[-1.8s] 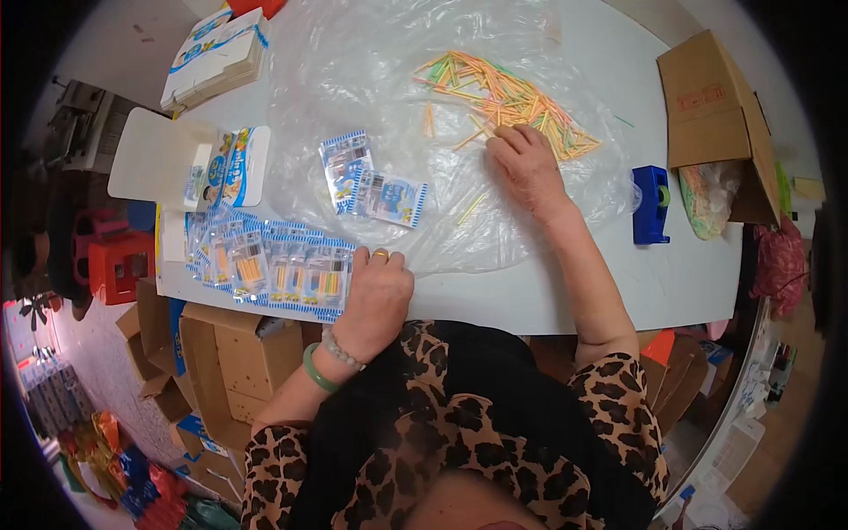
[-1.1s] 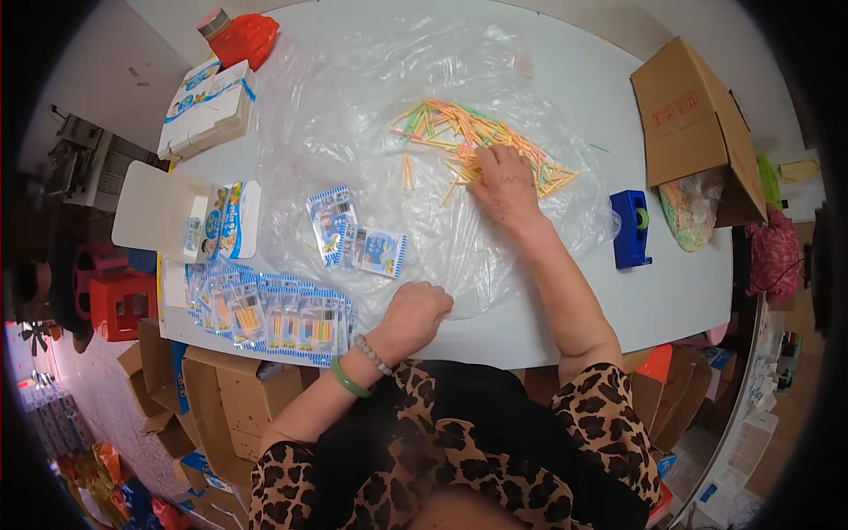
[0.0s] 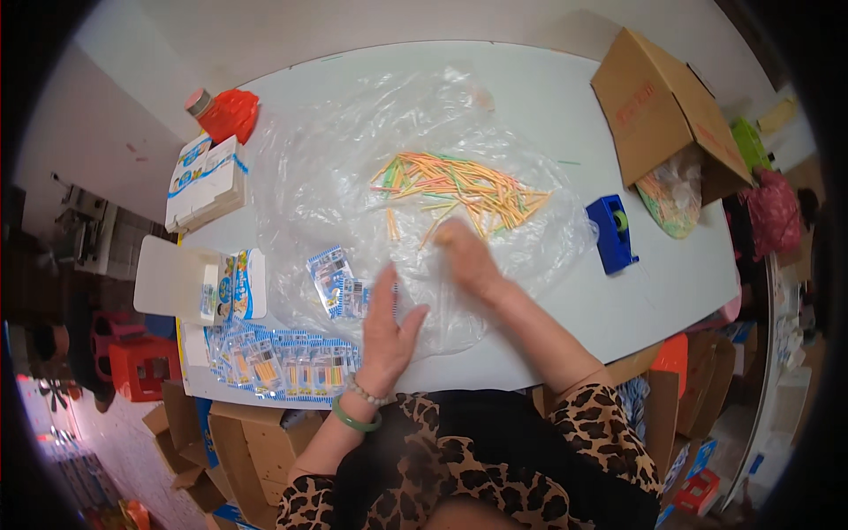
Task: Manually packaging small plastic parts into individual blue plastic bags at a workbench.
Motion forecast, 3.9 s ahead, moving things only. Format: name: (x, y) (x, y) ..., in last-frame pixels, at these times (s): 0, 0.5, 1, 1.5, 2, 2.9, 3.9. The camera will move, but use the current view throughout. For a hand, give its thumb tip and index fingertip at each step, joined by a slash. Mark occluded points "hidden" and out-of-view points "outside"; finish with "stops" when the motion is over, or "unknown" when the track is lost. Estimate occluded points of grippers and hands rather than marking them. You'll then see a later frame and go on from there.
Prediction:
small blue and clear plastic bag: (367, 301) (367, 301) (367, 301) (367, 301) (362, 304) (410, 291) (405, 277)
bunch of colored plastic sticks: (441, 236) (437, 269) (460, 250) (451, 249) (444, 252) (434, 279) (442, 266)
left hand: (415, 305)/(396, 271) (435, 273)/(424, 250) (415, 301)/(414, 288) (462, 288)/(453, 256) (355, 297)/(355, 282) (403, 293)/(394, 278) (408, 281)/(402, 285)
right hand: (443, 244)/(437, 237) (422, 275)/(427, 269) (452, 249)/(445, 246) (450, 256)/(444, 249) (444, 255)/(442, 252) (429, 286)/(431, 279) (428, 271)/(426, 266)

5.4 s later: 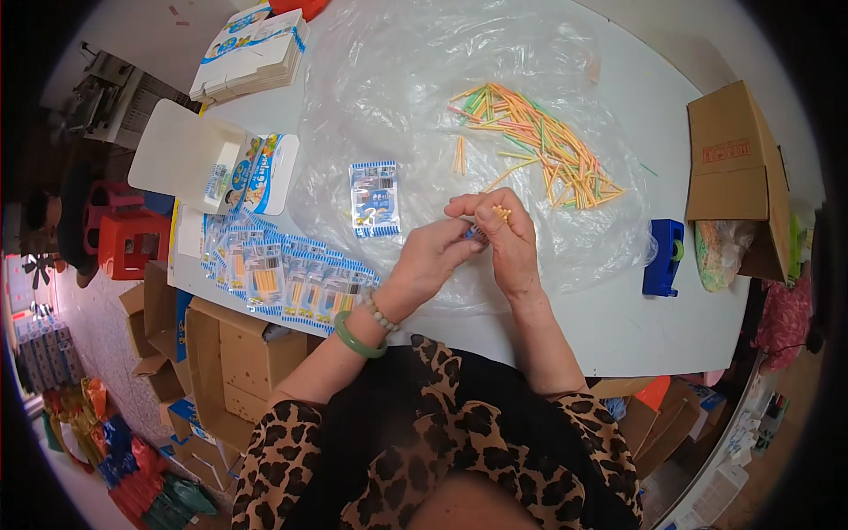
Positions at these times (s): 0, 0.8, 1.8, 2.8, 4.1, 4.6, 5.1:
small blue and clear plastic bag: (473, 233) (470, 229) (281, 276) (316, 291) stops
small blue and clear plastic bag: (375, 199) (375, 199) (364, 204) (448, 257) (471, 235) (490, 268) (454, 257)
bunch of colored plastic sticks: (500, 213) (471, 228) hidden (317, 297) stops
left hand: (476, 245)/(476, 241) (446, 233)/(459, 208) (318, 271)/(303, 249) (443, 241)/(446, 238) (460, 232)/(456, 193) (475, 261)/(479, 257) (446, 246)/(455, 244)
right hand: (485, 203)/(477, 214) (490, 236)/(485, 225) (386, 206)/(402, 176) (497, 166)/(501, 149) (470, 234)/(466, 224) (534, 137)/(541, 142) (547, 137)/(549, 141)

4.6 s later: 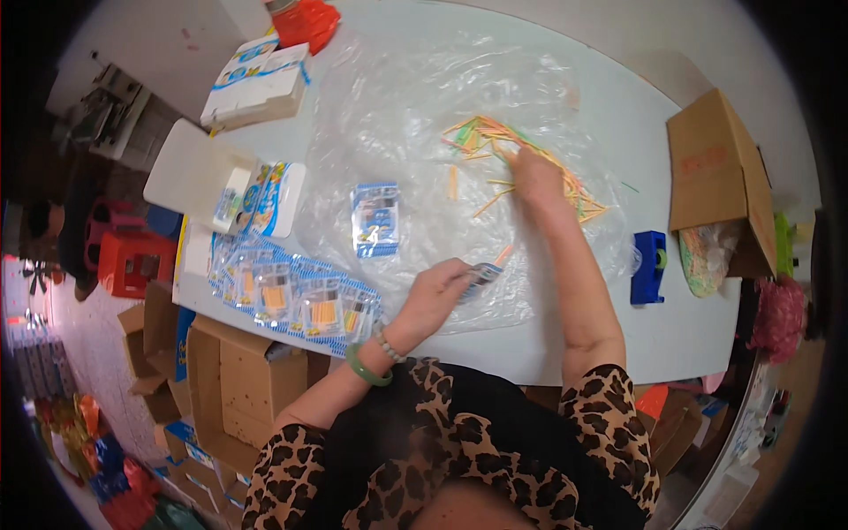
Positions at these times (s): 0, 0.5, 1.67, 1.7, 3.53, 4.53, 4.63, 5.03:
small blue and clear plastic bag: (478, 278) (445, 269) (430, 265) (428, 252) (451, 256) (452, 250) (445, 251) (362, 313)
bunch of colored plastic sticks: (519, 159) (531, 163) (465, 248) (464, 248) (471, 239) (453, 244) (447, 248) (363, 315)
left hand: (466, 278)/(469, 275) (439, 266)/(446, 264) (424, 254)/(430, 240) (425, 253)/(431, 239) (454, 271)/(450, 279) (437, 254)/(449, 238) (436, 258)/(443, 237) (358, 291)/(360, 291)
right hand: (517, 163)/(523, 168) (528, 162)/(530, 165) (451, 252)/(451, 240) (449, 254)/(449, 242) (472, 226)/(468, 232) (466, 255)/(461, 246) (466, 257)/(460, 252) (412, 305)/(405, 302)

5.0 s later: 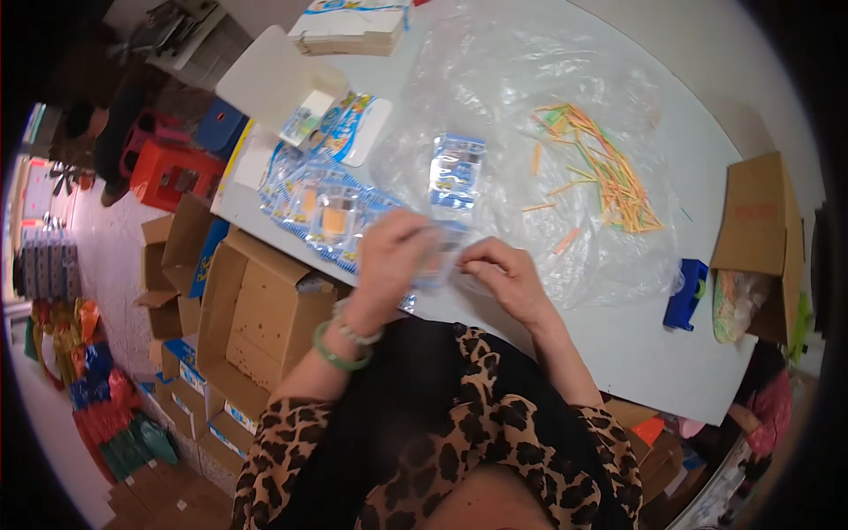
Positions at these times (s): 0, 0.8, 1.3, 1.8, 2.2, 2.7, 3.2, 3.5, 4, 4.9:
small blue and clear plastic bag: (436, 254) (365, 217) (363, 234) stops
small blue and clear plastic bag: (456, 174) (456, 174) (456, 174) (456, 174) (460, 168) (445, 169) (518, 222) (514, 235) (517, 236) (529, 234)
bunch of colored plastic sticks: (433, 258) (388, 246) (361, 239) stops
bunch of colored plastic sticks: hidden (574, 122) (595, 124) (534, 210) (538, 223) (525, 228) (552, 223) (545, 234) (546, 226) (559, 223)
left hand: (432, 234)/(433, 234) (398, 225)/(399, 202) (478, 243)/(490, 221) (529, 236)/(536, 202) (465, 174)/(441, 161) (443, 155)/(419, 158) (509, 203)/(508, 206) (515, 222)/(507, 232) (510, 235)/(501, 239) (521, 236)/(526, 235)
right hand: (477, 264)/(470, 259) (580, 128)/(579, 119) (592, 134)/(594, 132) (507, 228)/(511, 225) (527, 224)/(531, 216) (525, 228)/(525, 216) (541, 222)/(534, 211) (531, 234)/(526, 225) (539, 224)/(534, 225) (549, 213)/(531, 201)

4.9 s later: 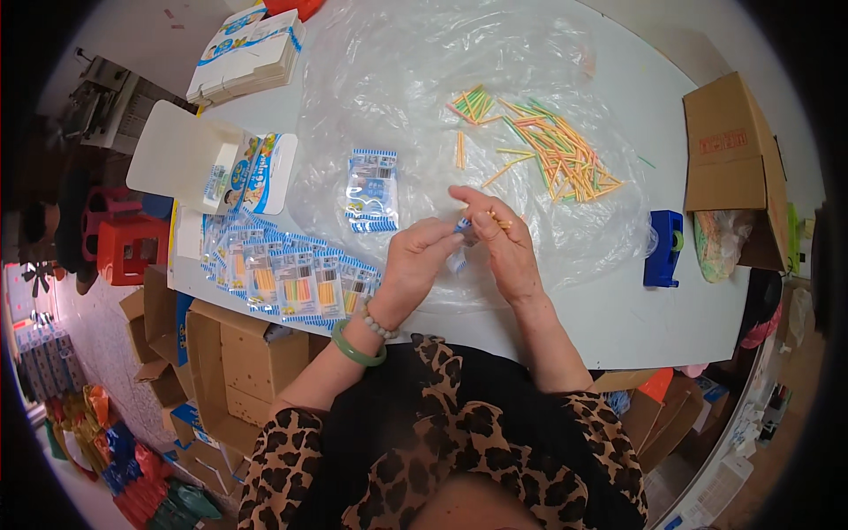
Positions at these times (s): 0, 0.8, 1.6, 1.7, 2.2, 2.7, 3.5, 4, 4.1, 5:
small blue and clear plastic bag: (461, 241) (426, 250) (447, 252) (449, 250) (445, 252) (444, 260) (458, 261) (340, 300) (314, 286) (282, 276)
small blue and clear plastic bag: (372, 191) (372, 191) (372, 191) (372, 191) (372, 191) (372, 191) (372, 191) (372, 191) (372, 191) (402, 215)
bunch of colored plastic sticks: (493, 220) (430, 243) (455, 239) (457, 239) (448, 246) (444, 261) (457, 263) (339, 309) (319, 296) (282, 281)
few orange plastic sticks: hidden (487, 213) (518, 215) (511, 222) (467, 234) hidden hidden hidden hidden hidden
left hand: (457, 243)/(463, 238) (419, 241)/(428, 233) (434, 251)/(440, 241) (434, 251)/(441, 241) (439, 249)/(447, 240) (434, 251)/(445, 242) (454, 272)/(449, 267) (329, 293)/(329, 286) (299, 282)/(297, 279) (385, 236)/(382, 217)
right hand: (477, 214)/(458, 203) (484, 225)/(490, 226) (504, 230)/(507, 222) (494, 227)/(500, 219) (464, 243)/(469, 241) (473, 260)/(471, 218) (467, 267)/(462, 251) (359, 290)/(357, 282) (355, 262)/(359, 243) (425, 218)/(428, 221)

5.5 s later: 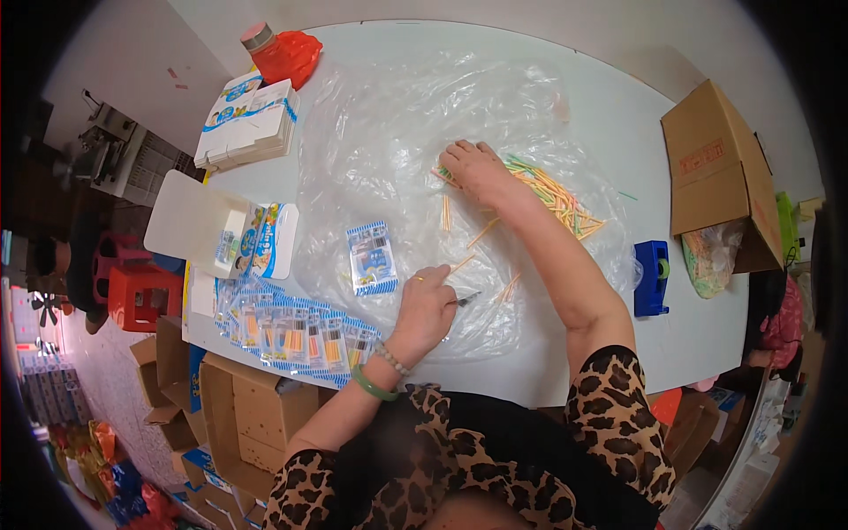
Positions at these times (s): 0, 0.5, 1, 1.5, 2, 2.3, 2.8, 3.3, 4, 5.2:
small blue and clear plastic bag: (461, 299) (454, 311) (452, 281) (471, 277) (422, 284) (427, 282) (432, 294) (437, 306) (441, 303) (461, 306)
bunch of green and orange plastic sticks: (449, 170) (457, 158) (479, 251) (485, 286) (471, 283) (473, 284) (477, 284) (469, 287) (476, 283) (478, 279)
left hand: (452, 304)/(451, 301) (447, 304)/(445, 300) (437, 282)/(445, 271) (454, 298)/(460, 279) (422, 284)/(424, 264) (423, 277)/(433, 266) (430, 290)/(435, 279) (435, 290)/(438, 295) (435, 295)/(422, 309) (452, 304)/(456, 302)
right hand: (458, 175)/(448, 161) (460, 165)/(459, 160) (468, 265)/(468, 264) (456, 288)/(450, 277) (455, 288)/(458, 280) (458, 289)/(460, 278) (461, 284)/(462, 281) (454, 291)/(452, 284) (466, 279)/(470, 273) (483, 261)/(482, 266)

